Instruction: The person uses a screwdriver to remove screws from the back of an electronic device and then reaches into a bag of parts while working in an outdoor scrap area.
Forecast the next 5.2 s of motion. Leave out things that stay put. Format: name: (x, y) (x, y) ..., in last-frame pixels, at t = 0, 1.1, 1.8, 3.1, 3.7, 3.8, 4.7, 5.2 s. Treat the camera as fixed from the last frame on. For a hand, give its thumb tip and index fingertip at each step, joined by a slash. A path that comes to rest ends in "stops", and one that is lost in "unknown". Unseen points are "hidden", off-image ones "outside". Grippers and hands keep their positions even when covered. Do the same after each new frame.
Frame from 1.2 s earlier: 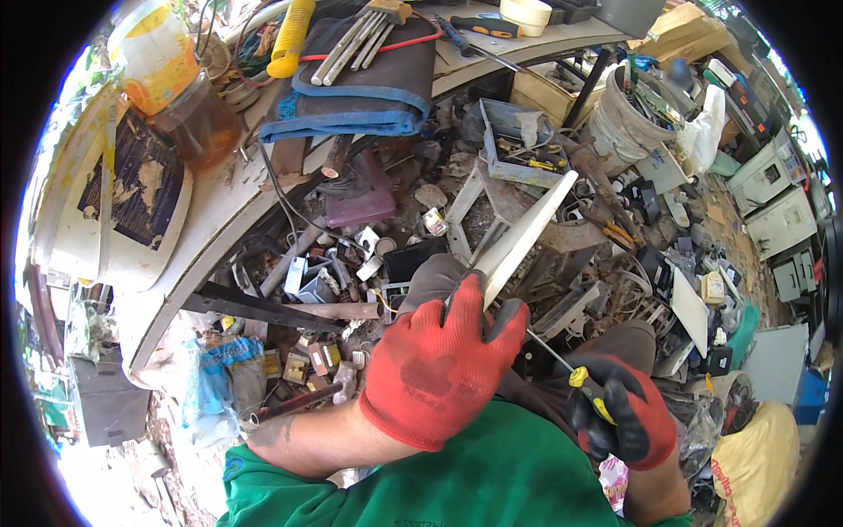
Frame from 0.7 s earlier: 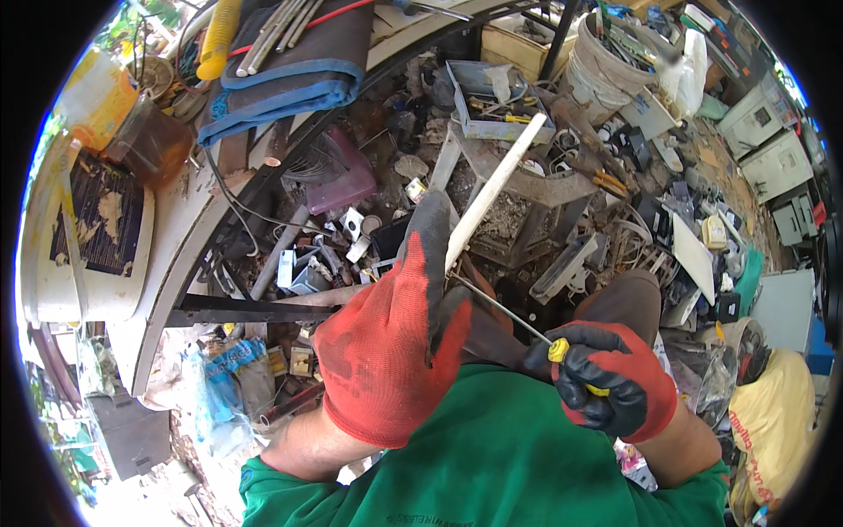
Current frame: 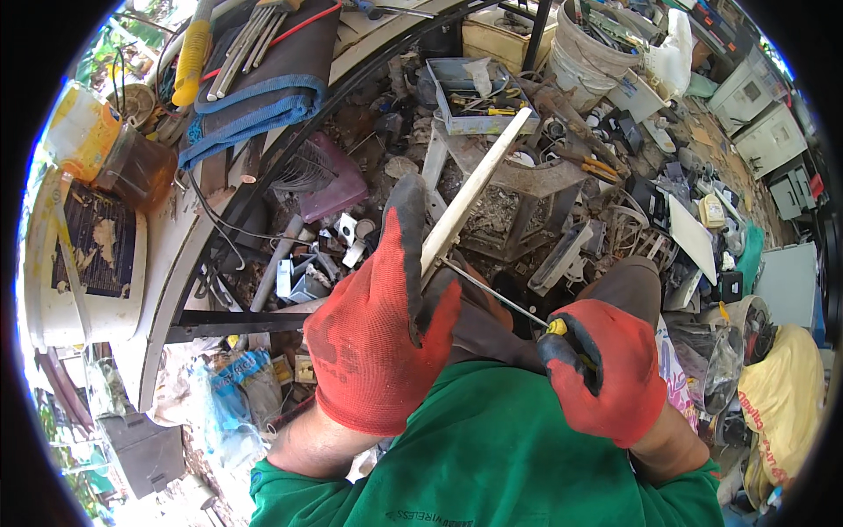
flat off-white panel antenna with metal back plate: (460, 213) (458, 200) (462, 202) (438, 236) (450, 232) (450, 231) (415, 224) (420, 222)
screwdriver with yellow and black handle: (544, 324) (528, 318) (527, 305) (533, 164) (547, 170) (548, 170) (549, 165) (555, 163)
left hand: (436, 295)/(400, 193) (416, 283)/(412, 214) (401, 264)/(401, 226) (327, 284)/(330, 268) (315, 269)/(321, 247) (317, 260)/(318, 239) (151, 253)/(146, 254) (161, 218)/(152, 217)
right hand: (552, 365)/(564, 326) (561, 368)/(570, 327) (547, 336)/(556, 298) (527, 189)/(512, 164) (542, 194)/(530, 165) (542, 195)/(529, 165) (539, 183)/(527, 163) (546, 179)/(533, 159)

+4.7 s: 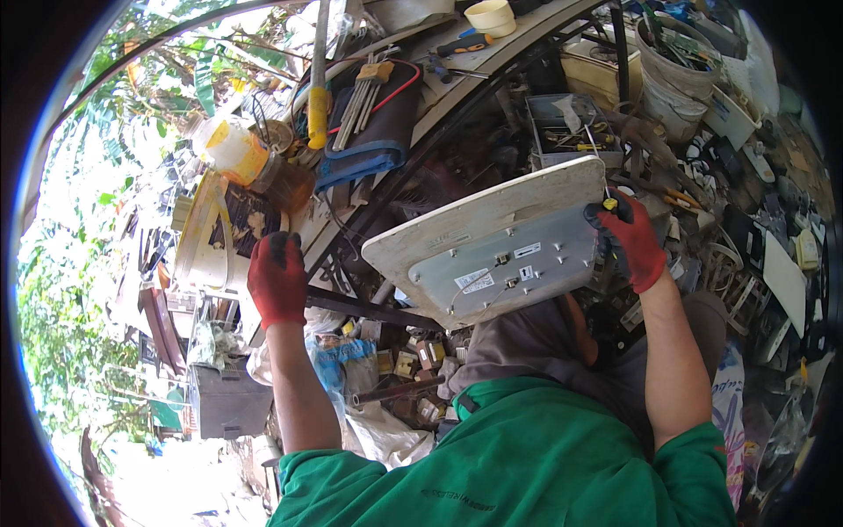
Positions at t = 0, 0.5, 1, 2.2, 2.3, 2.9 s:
flat off-white panel antenna with metal back plate: (493, 245) (500, 245) (498, 243) (662, 274) (666, 270) (655, 324)
screwdriver with yellow and black handle: (607, 196) (615, 195) (614, 188) (732, 172) (726, 169) (671, 208)
left hand: (291, 241)/(286, 240) (299, 219)/(292, 217) (412, 277)/(397, 249) (573, 288)/(586, 285) (581, 297)/(596, 293) (538, 330)/(541, 332)
right hand: (596, 213)/(590, 196) (606, 210)/(597, 192) (604, 203)/(597, 186) (722, 184)/(727, 175) (715, 178)/(720, 168) (667, 221)/(672, 203)

